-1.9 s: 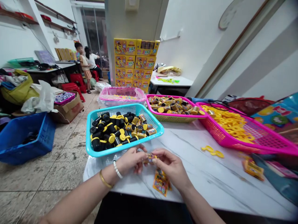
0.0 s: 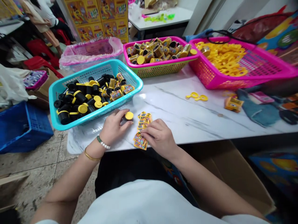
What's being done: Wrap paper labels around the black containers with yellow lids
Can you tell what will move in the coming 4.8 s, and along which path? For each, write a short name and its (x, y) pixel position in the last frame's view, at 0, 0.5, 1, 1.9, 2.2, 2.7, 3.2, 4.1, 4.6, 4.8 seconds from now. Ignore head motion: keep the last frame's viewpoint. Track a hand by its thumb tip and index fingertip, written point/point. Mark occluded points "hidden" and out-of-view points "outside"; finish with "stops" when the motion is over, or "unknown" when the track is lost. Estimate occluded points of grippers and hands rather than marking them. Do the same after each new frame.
black container with yellow lid: (129, 116) (130, 118) (130, 118) (130, 118) (130, 118) (130, 118) (129, 118) (127, 118) (125, 112) (116, 109)
yellow printed label: (141, 138) (138, 135) (137, 131) (128, 133) (124, 135) (122, 132) (114, 132) (115, 122) (112, 116) (105, 105)
left hand: (131, 121)/(129, 110) (133, 134)/(132, 138) (136, 133)/(136, 138) (124, 131)/(126, 135) (113, 133)/(116, 136) (122, 138)/(121, 135) (112, 134)/(112, 136) (111, 119)/(112, 124) (104, 112)/(112, 119) (94, 101)/(107, 109)
right hand: (142, 132)/(141, 135) (140, 133)/(136, 132) (139, 130)/(140, 125) (133, 130)/(133, 129) (132, 127)/(137, 140) (126, 133)/(129, 144) (126, 121)/(124, 116) (125, 113)/(125, 113) (120, 115)/(119, 105) unknown

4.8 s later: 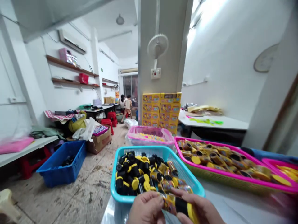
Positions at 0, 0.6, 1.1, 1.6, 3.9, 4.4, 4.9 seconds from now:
black container with yellow lid: (183, 219) (159, 187) (160, 186) (165, 184) (187, 162) hidden hidden
yellow printed label: (169, 203) (149, 186) (156, 185) (162, 184) (186, 162) hidden hidden
left hand: (164, 195)/(166, 207) (160, 184)/(156, 181) (160, 181)/(160, 178) (164, 176)/(161, 180) (160, 154)/(163, 168) unknown

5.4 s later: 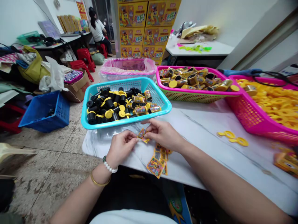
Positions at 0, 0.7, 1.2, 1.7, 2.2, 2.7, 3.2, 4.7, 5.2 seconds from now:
yellow printed label: (144, 136) (140, 153) (133, 137) (145, 147) (141, 147) (133, 144) (137, 141) (125, 136) (124, 129)
black container with yellow lid: hidden hidden hidden hidden hidden hidden hidden (109, 115) (130, 123)
left hand: (140, 138)/(137, 139) (145, 140)/(140, 140) (131, 143)/(129, 149) (125, 146)/(126, 150) (130, 150)/(129, 149) (126, 145)/(122, 143) (130, 142)/(129, 143) (123, 134)/(125, 135) (119, 127)/(120, 128)
right hand: (145, 135)/(141, 127) (137, 146)/(145, 153) (141, 137)/(139, 130) (144, 141)/(147, 155) (140, 147)/(141, 157) (134, 143)/(135, 153) (136, 140)/(138, 150) (102, 117)/(109, 113) (131, 124)/(131, 116)

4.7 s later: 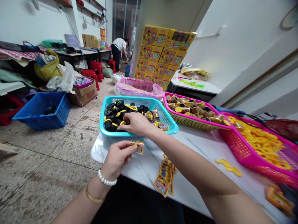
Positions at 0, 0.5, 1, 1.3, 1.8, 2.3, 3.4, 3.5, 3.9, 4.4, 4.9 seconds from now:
yellow printed label: (137, 147) (137, 140) (141, 140) (142, 141) (145, 142) (142, 146) (141, 144) (140, 145) (143, 149) (142, 143) (142, 148)
black container with yellow lid: (123, 124) (148, 135) (152, 139) (151, 141) (155, 143) (151, 147) (143, 144) (142, 145) (144, 149) (143, 143) (143, 149)
left hand: (141, 145)/(139, 146) (137, 138)/(135, 139) (142, 139)/(138, 141) (142, 139)/(137, 142) (145, 142)/(143, 143) (152, 149)/(148, 145) (145, 148)/(144, 142) (145, 148)/(143, 141) (145, 140)/(140, 154) (147, 143)/(144, 143) (143, 137)/(138, 156)
right hand: (117, 125)/(123, 123) (151, 136)/(150, 130) (152, 141)/(153, 136) (151, 143)/(152, 138) (154, 145)/(155, 139) (151, 153)/(149, 143) (145, 149)/(146, 143) (145, 148)/(145, 143) (146, 154)/(146, 150) (147, 143)/(143, 140) (147, 149)/(147, 145)

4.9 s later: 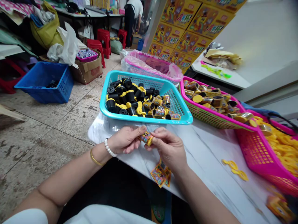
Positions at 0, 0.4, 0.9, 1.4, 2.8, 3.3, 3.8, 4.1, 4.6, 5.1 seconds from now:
yellow printed label: (145, 137) (167, 115) hidden hidden hidden hidden hidden hidden hidden hidden
black container with yellow lid: (147, 138) (169, 115) hidden hidden hidden hidden hidden hidden hidden hidden
black container with yellow lid: hidden hidden (141, 111) (159, 140) (149, 144) stops
yellow printed label: hidden hidden hidden (156, 176) (160, 176) (161, 172) (147, 169) (145, 168) (142, 162) (140, 161)
left hand: (148, 125)/(138, 145) (152, 129)/(151, 136) (157, 145)/(150, 143) (152, 145)/(150, 136) (156, 180)/(157, 180) (153, 187)/(157, 182) (142, 167)/(142, 168) (137, 165)/(138, 169) (139, 163)/(139, 164) (132, 154)/(133, 158)
right hand: (152, 139)/(152, 135) (174, 119)/(175, 109) (140, 113)/(138, 108) (166, 142)/(163, 137) (179, 175)/(175, 176) (158, 170)/(154, 179) (149, 159)/(149, 176) (149, 158)/(147, 176) (144, 156)/(143, 171) (140, 156)/(138, 164)

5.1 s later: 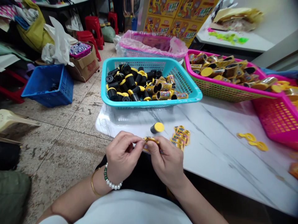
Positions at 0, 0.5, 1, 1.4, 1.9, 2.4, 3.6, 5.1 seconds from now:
black container with yellow lid: (157, 128) (157, 128) (157, 128) (157, 128) (157, 128) (158, 127) (168, 124) (161, 125)
yellow printed label: (150, 144) (151, 137) (146, 138) (147, 137) (146, 139) (142, 131) (162, 121) (167, 123)
left hand: (141, 139)/(143, 143) (141, 137)/(142, 139) (141, 137)/(141, 135) (141, 138)/(143, 136) (143, 139)/(142, 141) (146, 131)/(141, 139) (158, 117)/(150, 117) (176, 113)/(164, 121)
right hand: (149, 140)/(148, 148) (156, 139)/(155, 151) (150, 141)/(151, 152) (149, 141)/(151, 153) (149, 143)/(152, 154) (156, 129)/(152, 122) (165, 129)/(170, 118) (171, 126)/(166, 115)

